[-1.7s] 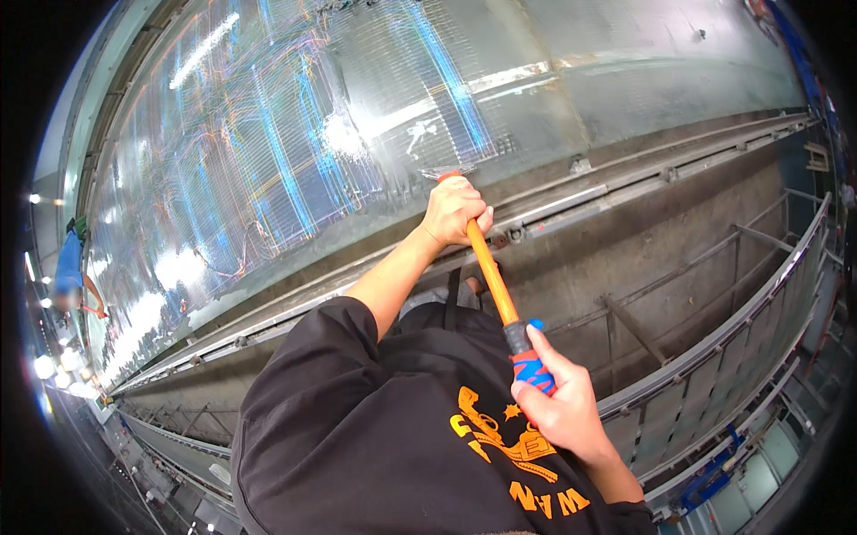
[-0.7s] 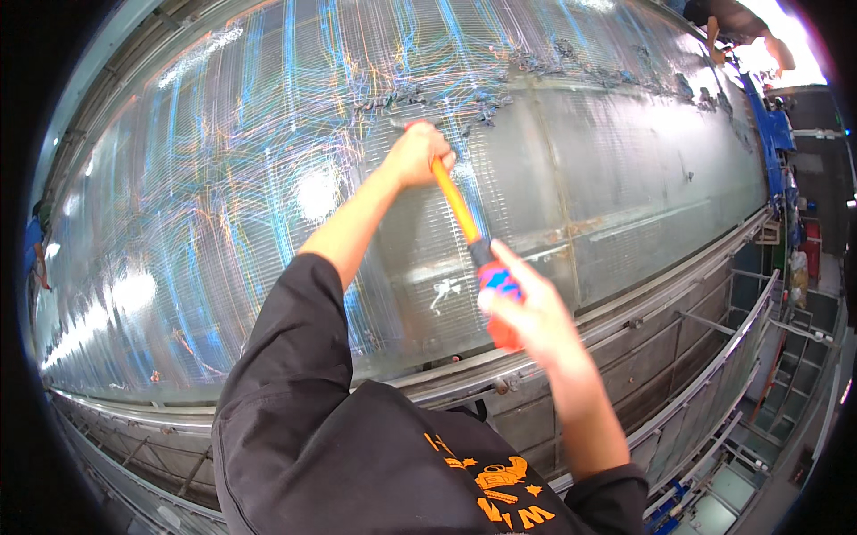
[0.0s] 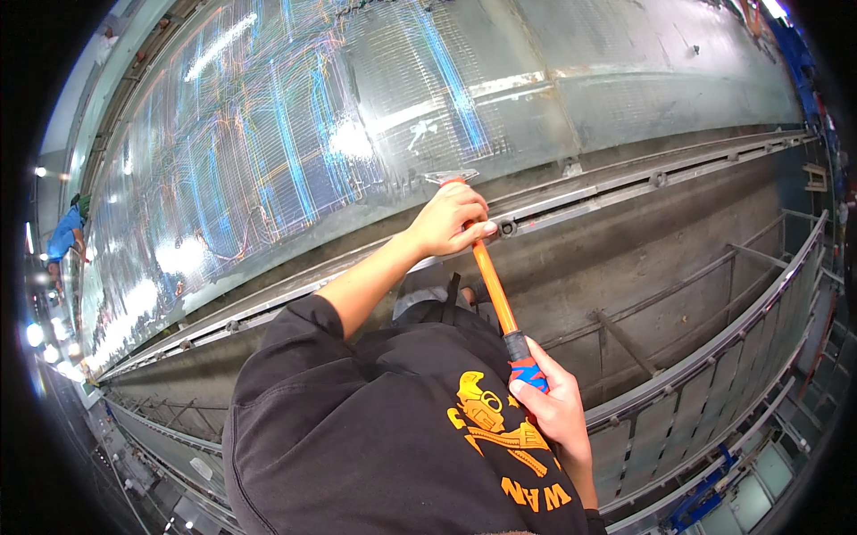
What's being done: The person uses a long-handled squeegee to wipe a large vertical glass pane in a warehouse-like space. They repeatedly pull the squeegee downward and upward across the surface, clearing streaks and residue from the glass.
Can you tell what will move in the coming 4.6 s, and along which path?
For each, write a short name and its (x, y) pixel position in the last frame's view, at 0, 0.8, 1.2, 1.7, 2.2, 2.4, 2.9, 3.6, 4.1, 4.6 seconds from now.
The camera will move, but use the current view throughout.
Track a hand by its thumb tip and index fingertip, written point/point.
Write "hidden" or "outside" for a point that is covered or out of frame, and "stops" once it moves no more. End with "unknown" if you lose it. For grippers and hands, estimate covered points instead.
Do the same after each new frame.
orange long-handled scraper with red and blue grips: (490, 278) (441, 123) (409, 19) (480, 258) (501, 274) (497, 245) (450, 90) (428, 79) (521, 272) (506, 197)
left hand: (488, 229)/(480, 223) (438, 98)/(430, 102) (403, 7)/(401, 19) (479, 206)/(461, 211) (500, 223)/(484, 228) (491, 202)/(478, 207) (445, 75)/(437, 84) (423, 54)/(413, 66) (517, 218)/(498, 224) (496, 165)/(483, 173)
right hand: (513, 385)/(525, 341) (455, 199)/(477, 171) (417, 18)/(432, 27) (508, 372)/(520, 334) (522, 383)/(539, 348) (524, 352)/(539, 315) (483, 144)/(494, 111) (458, 139)/(472, 106) (552, 384)/(567, 343) (558, 303)/(563, 252)

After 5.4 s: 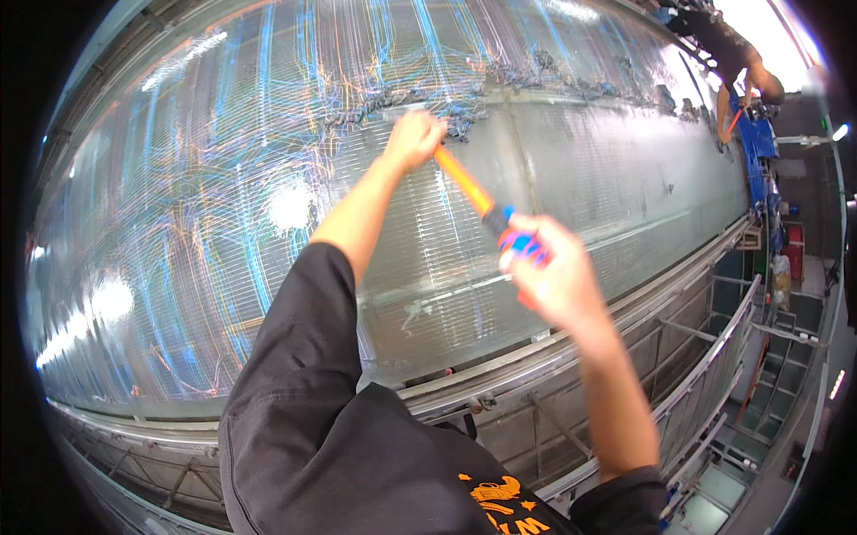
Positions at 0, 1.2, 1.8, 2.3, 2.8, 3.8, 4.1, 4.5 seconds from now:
orange long-handled scraper with red and blue grips: (458, 175) (522, 307) (507, 254) (536, 412) (531, 412) (488, 169) (506, 252) (498, 188)
left hand: (445, 128)/(432, 139) (502, 249)/(486, 258) (488, 195)/(472, 204) (517, 356)/(503, 360) (536, 385)/(522, 368) (483, 154)/(473, 155) (500, 219)/(485, 225) (495, 178)/(486, 179)
right hand: (504, 259)/(512, 229) (586, 392)/(587, 366) (568, 348)/(566, 320) (573, 476)/(584, 457) (560, 473)/(570, 456) (548, 237)/(546, 212) (564, 327)/(563, 297) (570, 255)/(565, 231)

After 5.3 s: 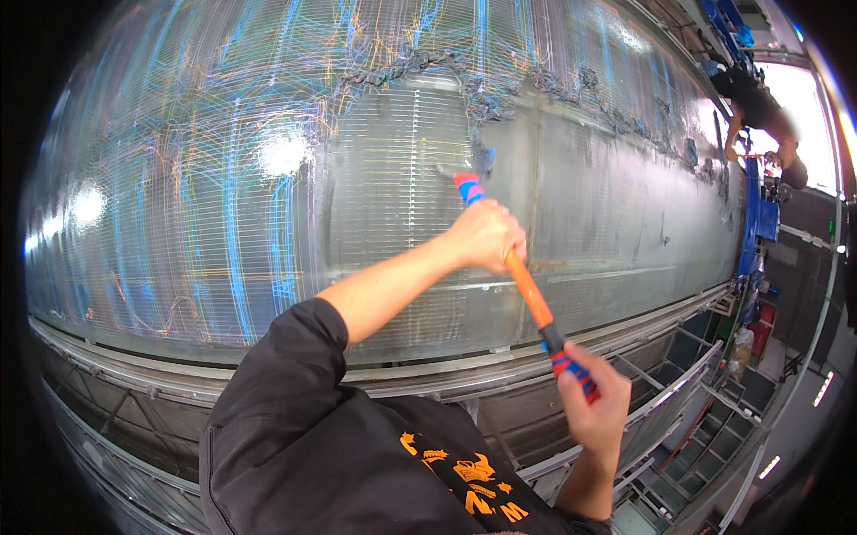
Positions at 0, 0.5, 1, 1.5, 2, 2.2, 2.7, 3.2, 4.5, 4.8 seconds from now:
orange long-handled scraper with red and blue grips: (521, 276) (535, 242) (540, 253) (553, 202) (566, 158) (570, 151) (579, 181) (522, 319) (516, 385) (524, 384)
left hand: (512, 245)/(505, 241) (526, 209)/(514, 207) (531, 220)/(517, 219) (534, 173)/(524, 166) (541, 158)/(539, 151) (552, 196)/(550, 190) (555, 152)/(553, 145) (521, 288)/(500, 290) (504, 344)/(489, 344) (509, 337)/(496, 343)
right hand: (567, 364)/(573, 334) (598, 324)/(597, 299) (606, 329)/(603, 304) (616, 245)/(608, 234) (645, 226)/(631, 218) (648, 213)/(638, 211) (655, 219)/(645, 221) (561, 426)/(578, 386) (556, 460)/(559, 449) (573, 449)/(572, 442)

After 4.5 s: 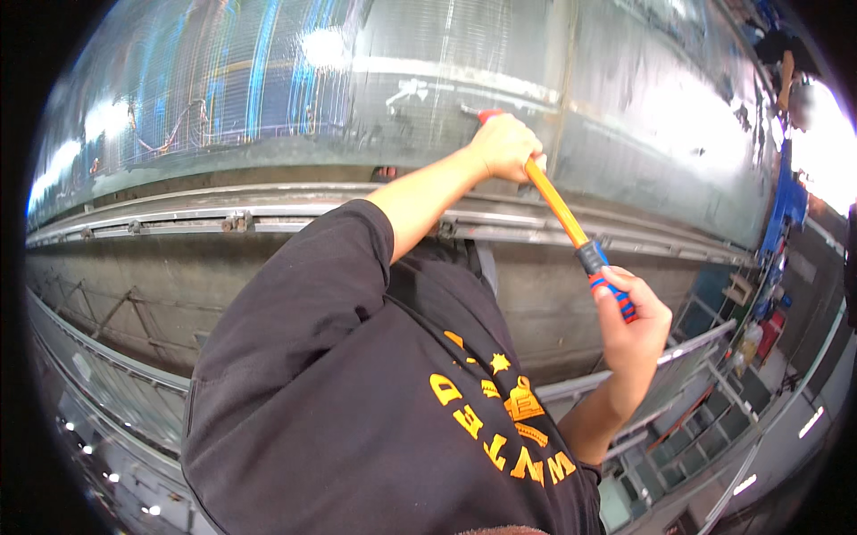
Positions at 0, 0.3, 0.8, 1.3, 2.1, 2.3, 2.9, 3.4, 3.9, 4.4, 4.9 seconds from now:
orange long-handled scraper with red and blue grips: (552, 199) (562, 203) (567, 126) (597, 74) (560, 240) (546, 190) (548, 122) (545, 91) (510, 187) (546, 30) outside
left hand: (538, 171)/(521, 169) (544, 166)/(529, 168) (542, 103)/(530, 109) (561, 56)/(551, 57) (536, 195)/(519, 200) (522, 147)/(507, 155) (523, 100)/(510, 102) (529, 86)/(518, 81) (502, 162)/(492, 155) (534, 28)/(521, 24) (539, 1)/outside
right hand: (603, 300)/(607, 281) (622, 292)/(623, 276) (649, 214)/(644, 201) (678, 125)/(674, 114) (627, 332)/(627, 310) (609, 290)/(600, 279) (620, 223)/(619, 187) (655, 152)/(643, 137) (572, 300)/(575, 265) (617, 86)/(607, 79) outside/(631, 2)

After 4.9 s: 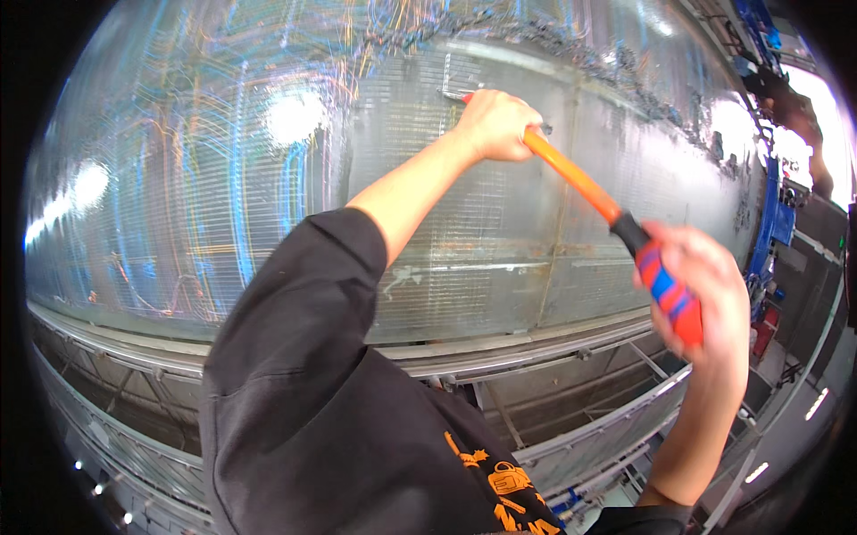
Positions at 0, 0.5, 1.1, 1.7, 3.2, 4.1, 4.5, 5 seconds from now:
orange long-handled scraper with red and blue grips: (562, 166) (538, 211) (541, 119) (508, 379) (488, 366) (500, 314) (479, 349) (518, 216)
left hand: (536, 150)/(524, 146) (513, 168)/(504, 165) (525, 127)/(512, 122) (506, 341)/(491, 333) (494, 316)/(474, 319) (503, 267)/(489, 264) (480, 313)/(471, 312) (519, 182)/(503, 177)
right hand: (669, 267)/(645, 247) (602, 313)/(590, 285) (632, 219)/(609, 200) (531, 458)/(547, 439) (507, 477)/(518, 446) (511, 424)/(520, 395) (496, 440)/(506, 415) (542, 344)/(550, 302)

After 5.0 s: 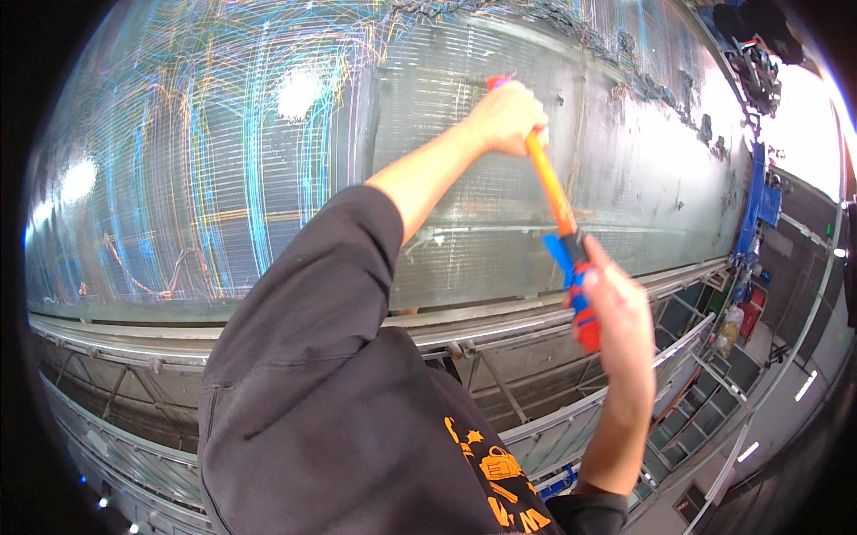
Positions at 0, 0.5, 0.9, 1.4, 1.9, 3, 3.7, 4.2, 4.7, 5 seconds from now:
orange long-handled scraper with red and blue grips: (545, 174) (486, 379) (485, 364) (507, 294) (498, 304) (521, 214) (516, 305) (526, 379) (561, 348) (596, 241)
left hand: (539, 147)/(524, 142) (494, 340)/(476, 337) (491, 305)/(472, 309) (508, 239)/(488, 244) (503, 250)/(481, 253) (524, 179)/(510, 171) (509, 259)/(506, 237) (518, 337)/(501, 318) (547, 292)/(528, 294) (572, 190)/(558, 193)
right hand: (580, 286)/(580, 251) (498, 459)/(512, 429) (505, 442)/(512, 413) (540, 396)/(542, 365) (534, 399)/(538, 370) (556, 295)/(557, 267) (534, 410)/(555, 398) (557, 453)/(560, 447) (596, 421)/(592, 414) (650, 335)/(641, 331)

